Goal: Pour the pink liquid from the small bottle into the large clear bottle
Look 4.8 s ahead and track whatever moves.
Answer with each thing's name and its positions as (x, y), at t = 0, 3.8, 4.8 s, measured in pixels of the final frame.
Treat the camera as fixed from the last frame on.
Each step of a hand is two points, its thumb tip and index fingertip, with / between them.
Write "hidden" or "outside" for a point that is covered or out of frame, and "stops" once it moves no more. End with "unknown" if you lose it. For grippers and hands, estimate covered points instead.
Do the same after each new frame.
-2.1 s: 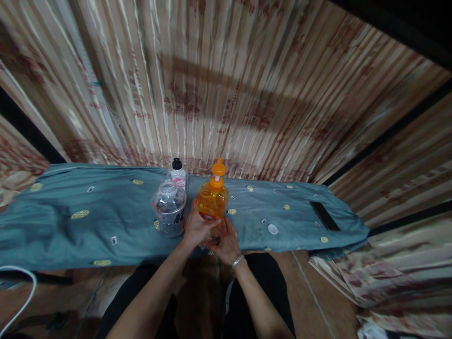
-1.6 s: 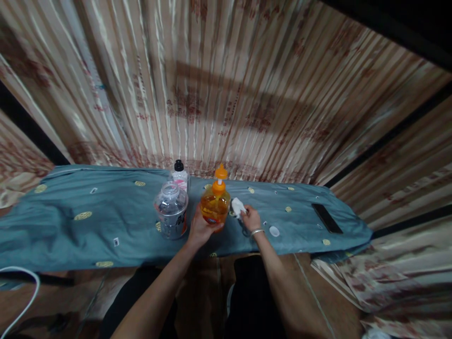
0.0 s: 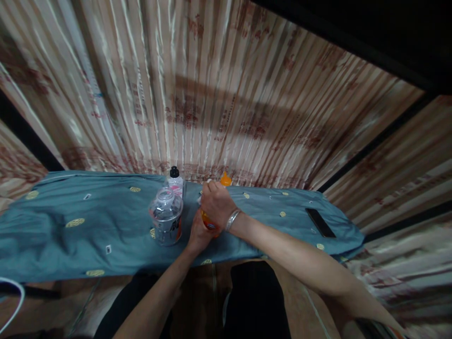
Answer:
orange pump soap bottle: (213, 213) (227, 214) (214, 205)
left hand: (215, 216)/(211, 208) (228, 239)/(211, 203) (224, 227)/(206, 207)
right hand: (202, 201)/(203, 201) (222, 206)/(221, 209) (227, 228)/(217, 232)

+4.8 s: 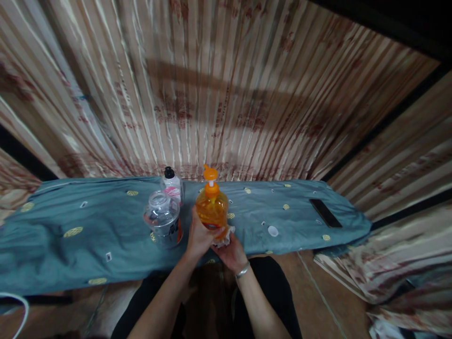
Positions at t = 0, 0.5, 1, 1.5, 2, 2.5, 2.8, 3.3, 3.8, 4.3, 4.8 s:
orange pump soap bottle: (212, 204) (205, 201) (225, 191) (251, 187) (256, 178) (256, 180) stops
small bottle with pink label: (171, 186) (171, 186) (171, 186) (171, 186) (171, 186) (171, 186) (171, 186) (171, 186) (179, 187) (209, 205) (216, 211)
black bottle cap: (169, 172) (169, 172) (169, 172) (169, 172) (169, 172) (169, 172) (169, 172) (169, 172) (179, 173) (215, 183) (228, 191)
left hand: (224, 226)/(204, 207) (219, 221)/(197, 200) (233, 209)/(215, 191) (252, 214)/(237, 194) (252, 220)/(243, 201) (234, 229)/(229, 210) (207, 244)/(208, 228) (192, 250)/(194, 239) (208, 248)/(213, 234) (218, 222)/(194, 202) (219, 226)/(206, 204)
right hand: (228, 226)/(218, 231) (227, 226)/(229, 216) (222, 214)/(235, 195) (244, 207)/(251, 198) (249, 196)/(256, 188) unknown

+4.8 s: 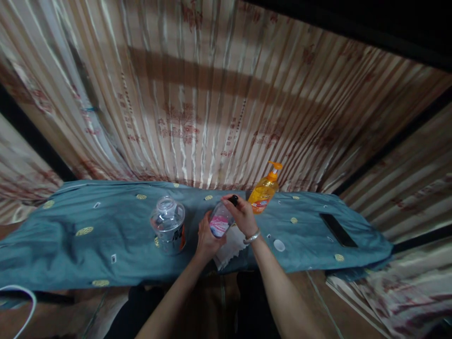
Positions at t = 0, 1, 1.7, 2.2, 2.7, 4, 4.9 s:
small bottle with pink label: (221, 219) (219, 222) (219, 222) (219, 222) (220, 223) (212, 220) (225, 215)
black bottle cap: (234, 200) (228, 202) (229, 202) (229, 203) (245, 197) (258, 237) (258, 237)
left hand: (223, 235)/(212, 212) (222, 240)/(209, 215) (221, 241)/(210, 215) (220, 242)/(208, 215) (219, 243)/(210, 215) (216, 237)/(201, 210) (200, 266)/(194, 251)
right hand: (224, 200)/(223, 200) (229, 204)/(227, 195) (224, 208)/(226, 199) (227, 209)/(228, 196) (244, 201)/(239, 194) (216, 237)/(212, 236) (214, 237)/(220, 227)

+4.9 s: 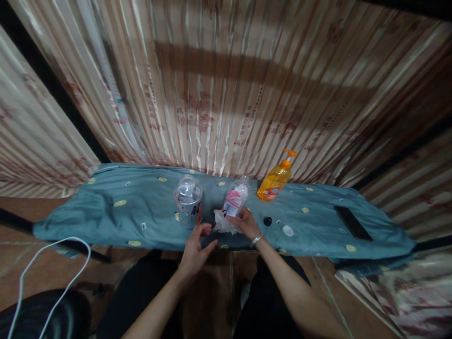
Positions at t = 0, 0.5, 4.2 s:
left hand: (213, 238)/(208, 226) (198, 216)/(183, 205) unknown
right hand: (226, 217)/(231, 209) (226, 218)/(231, 211) (228, 214)/(236, 197)

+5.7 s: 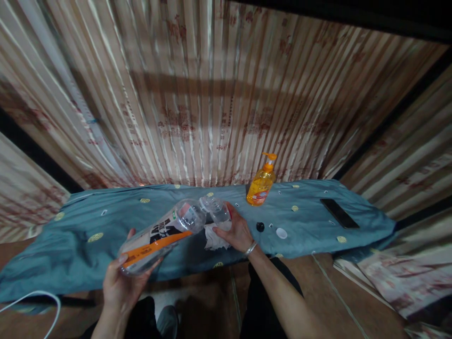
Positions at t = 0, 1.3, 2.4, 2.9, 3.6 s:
small bottle with pink label: (220, 215) (220, 216) (228, 215) stops
large clear bottle with silver-orange label: (161, 237) (162, 235) (177, 224) (178, 218) (179, 216)
left hand: (131, 249)/(135, 230) (135, 248)/(133, 232) (152, 237)/(149, 220) (151, 229)/(146, 211) (151, 224)/(147, 206)

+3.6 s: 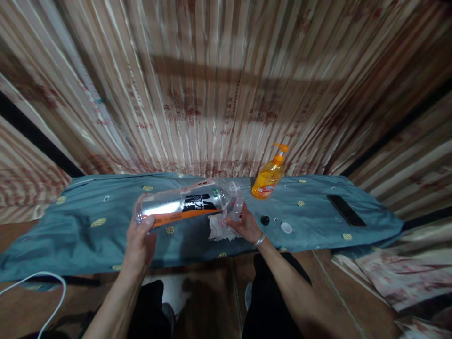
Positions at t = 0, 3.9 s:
left hand: (154, 213)/(149, 194) (152, 230)/(133, 201)

